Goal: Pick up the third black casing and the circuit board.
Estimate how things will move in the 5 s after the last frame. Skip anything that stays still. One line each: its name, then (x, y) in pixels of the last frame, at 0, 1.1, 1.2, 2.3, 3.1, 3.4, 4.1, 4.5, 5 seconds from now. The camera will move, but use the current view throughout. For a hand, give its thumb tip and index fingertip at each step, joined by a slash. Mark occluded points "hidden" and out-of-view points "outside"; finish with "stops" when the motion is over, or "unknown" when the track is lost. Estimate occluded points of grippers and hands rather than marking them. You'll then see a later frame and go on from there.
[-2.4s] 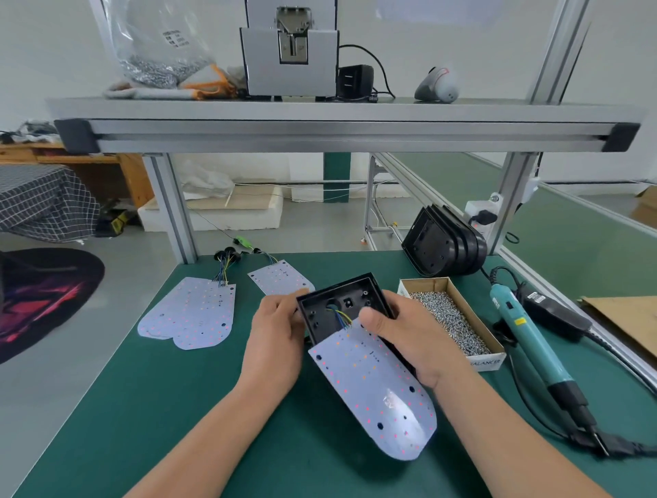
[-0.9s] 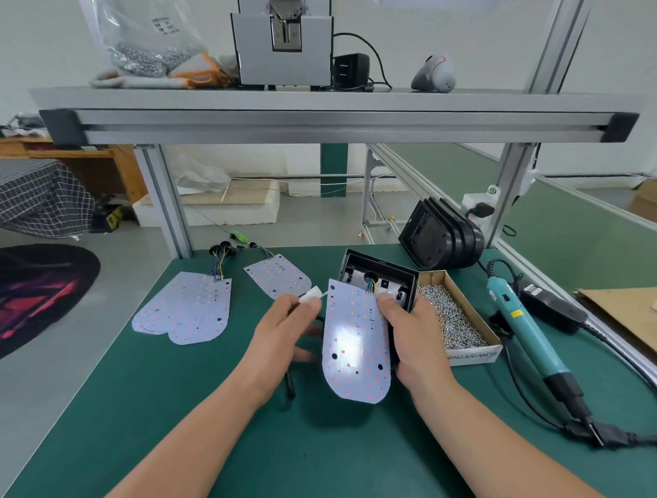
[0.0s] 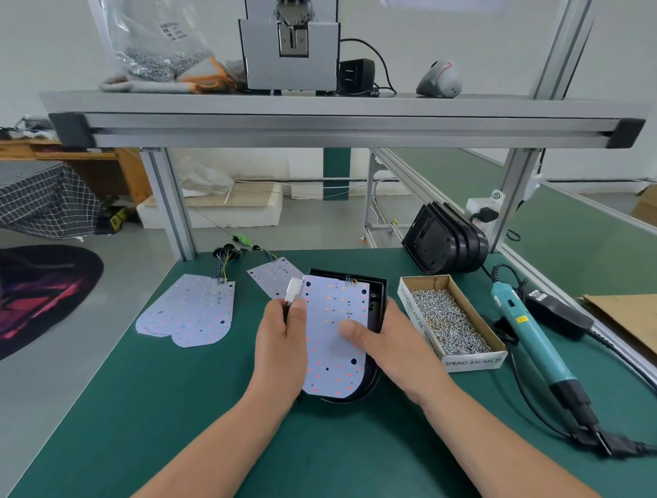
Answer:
black plastic casing: (354, 334) (359, 325) (359, 324) (371, 338) (375, 348) (372, 356) (370, 340) (366, 342) (348, 356)
white LED circuit board: (335, 335) (358, 325) (358, 324) (368, 337) (367, 342) (362, 328) (368, 333) (364, 342) (345, 358)
left hand: (295, 297)/(294, 323) (339, 329)/(334, 299) (339, 328)/(336, 297) (357, 340)/(345, 295) (339, 308)/(358, 327) (336, 309)/(354, 316) (335, 312)/(330, 324) (347, 332)/(346, 330) (339, 318)/(337, 310)
right hand: (337, 318)/(348, 295) (387, 293)/(394, 265) (384, 295)/(384, 276) (380, 303)/(374, 279) (388, 295)/(397, 297) (396, 283)/(397, 290) (393, 282)/(386, 276) (370, 298)/(385, 289) (346, 311)/(377, 312)

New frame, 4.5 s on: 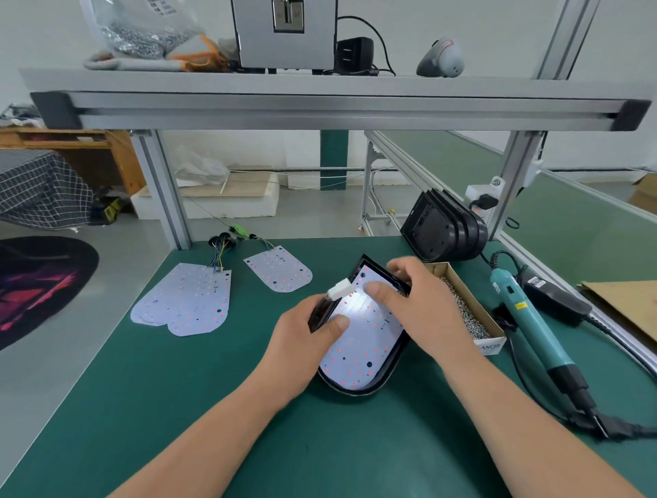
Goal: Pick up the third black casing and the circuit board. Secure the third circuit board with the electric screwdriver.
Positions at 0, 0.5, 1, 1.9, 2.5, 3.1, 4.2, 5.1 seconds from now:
black plastic casing: (364, 329) (347, 343) (343, 340) (333, 341) (349, 357) (366, 372) (372, 374) (372, 374)
white LED circuit board: (362, 329) (344, 345) (341, 343) (334, 342) (347, 359) (363, 375) (370, 378) (370, 378)
teal electric screwdriver: (537, 335) (537, 335) (537, 335) (537, 335) (537, 335) (537, 335) (552, 327) (562, 310)
left hand: (345, 319)/(344, 317) (337, 305)/(335, 297) (329, 299)/(324, 281) (318, 305)/(322, 300) (322, 306)/(316, 316) (304, 331)/(326, 338) (450, 308)/(451, 311) (457, 318)/(450, 326)
right hand: (368, 285)/(383, 276) (345, 298)/(375, 299) (356, 299)/(368, 299) (372, 305)/(353, 297) (363, 322)/(358, 296) (370, 331)/(366, 312) (521, 331)/(528, 323) (536, 301)/(525, 302)

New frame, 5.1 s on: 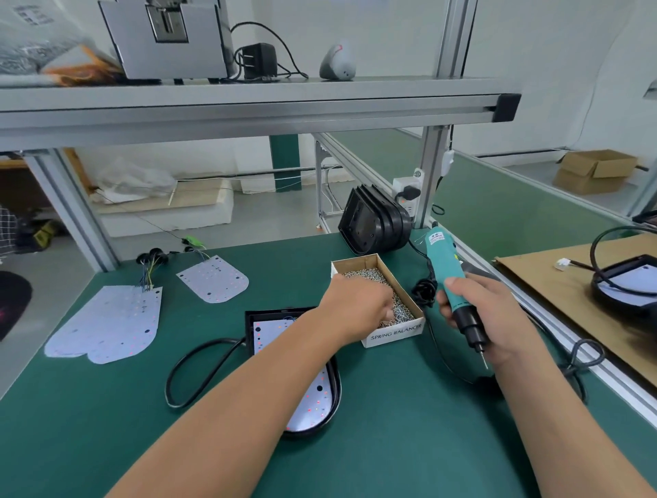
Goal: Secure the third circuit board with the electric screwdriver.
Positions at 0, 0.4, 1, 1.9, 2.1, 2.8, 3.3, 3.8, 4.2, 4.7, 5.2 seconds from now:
teal electric screwdriver: (456, 287) (451, 286) (433, 286) (397, 274) (400, 275) (399, 276) (400, 274) (401, 275) (398, 276) (391, 281) (383, 287)
small silver screw: hidden hidden hidden (300, 321) (310, 329) (320, 336) (320, 337) (317, 338) (320, 338) (321, 345) (318, 353)
left hand: (382, 306)/(376, 314) (382, 302)/(381, 307) (343, 267)/(348, 275) (295, 322)/(298, 328) (305, 333)/(309, 342) (313, 343)/(317, 353) (313, 344)/(317, 354) (308, 347)/(318, 361) (311, 344)/(317, 360) (305, 348)/(314, 363) (251, 305)/(260, 323)
right hand: (443, 282)/(436, 284) (441, 278)/(432, 281) (420, 284)/(418, 277) (420, 231)/(396, 253) (442, 228)/(401, 250) (427, 233)/(396, 255) (427, 233)/(395, 256) (423, 235)/(394, 259) (420, 235)/(393, 259) (410, 239)/(385, 267) (404, 244)/(378, 272)

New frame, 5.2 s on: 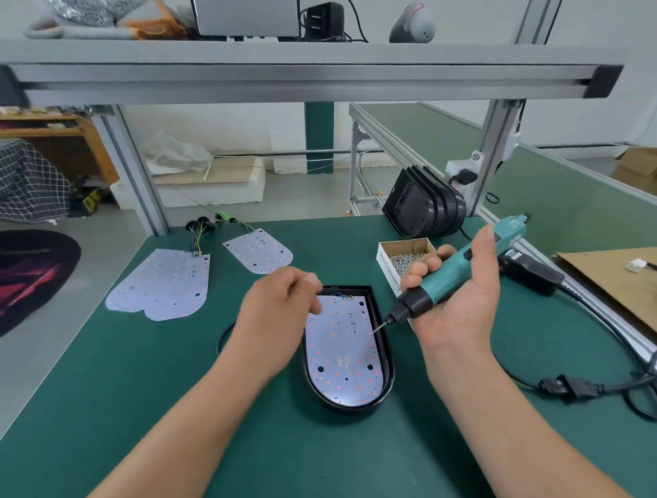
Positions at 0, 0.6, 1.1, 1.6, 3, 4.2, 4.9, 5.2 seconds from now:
teal electric screwdriver: (458, 268) (412, 274) (401, 272) (388, 274) (466, 264) (469, 259) (454, 263) (453, 266)
small silver screw: (374, 332) (351, 376) (348, 379) (350, 379) hidden hidden hidden hidden
left hand: (307, 277)/(315, 295) (319, 315)/(303, 301) (319, 314)/(302, 296) (323, 315)/(304, 299) (341, 316)/(358, 312) (364, 331)/(377, 326) (359, 337)/(372, 333) (355, 327)/(373, 326)
right hand: (480, 225)/(444, 254) (401, 252)/(388, 274) (369, 270)/(368, 285) (364, 281)/(347, 281) (477, 226)/(449, 235) (483, 220)/(461, 231) (460, 225)/(439, 237) (458, 228)/(439, 241)

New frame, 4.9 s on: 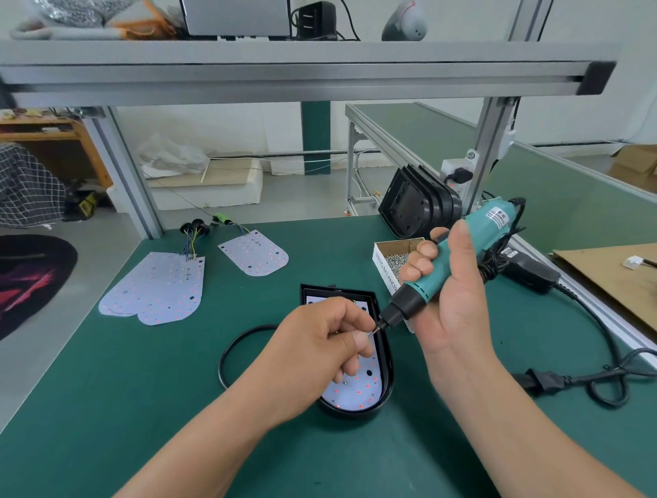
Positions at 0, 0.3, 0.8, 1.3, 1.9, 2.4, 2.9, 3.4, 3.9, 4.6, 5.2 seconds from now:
teal electric screwdriver: (449, 262) (448, 265) (447, 266) (444, 260) (464, 255) (447, 246) (431, 236) (413, 231) (423, 235) stops
small silver screw: (371, 334) (367, 336) (368, 335) (372, 326) (376, 318) (370, 315) (366, 317) stops
left hand: (354, 338)/(367, 333) (349, 328)/(368, 327) (354, 330)/(370, 323) (360, 339)/(373, 332) (323, 300)/(302, 308) (321, 322)/(309, 320) (320, 323)/(311, 316) (320, 325)/(311, 314) (320, 328)/(310, 315) (334, 305)/(310, 296) (350, 312)/(318, 306)
right hand: (454, 223)/(434, 235) (452, 226)/(434, 240) (451, 227)/(434, 240) (439, 226)/(424, 238) (456, 225)/(451, 236) (429, 222)/(433, 234) (400, 220)/(403, 225) (376, 231)/(385, 237) (388, 227)/(394, 230) (396, 225)/(401, 231) (390, 227)/(394, 233)

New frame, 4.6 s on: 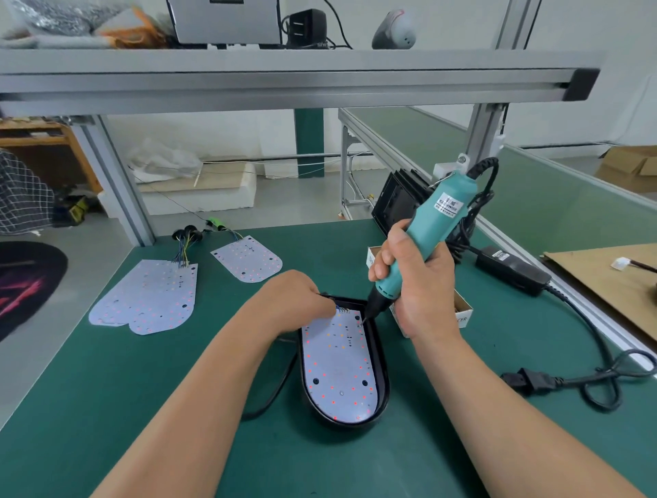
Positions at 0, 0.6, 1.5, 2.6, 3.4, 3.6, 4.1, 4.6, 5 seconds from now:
left hand: (328, 311)/(304, 304) (344, 318)/(312, 313) stops
right hand: (389, 231)/(393, 237) (382, 234)/(387, 240) (379, 236)/(384, 242) (383, 237)/(390, 241) (390, 230)/(394, 236) (395, 229)/(401, 233) (392, 231)/(397, 235) (387, 232)/(393, 237) (373, 240)/(380, 245)

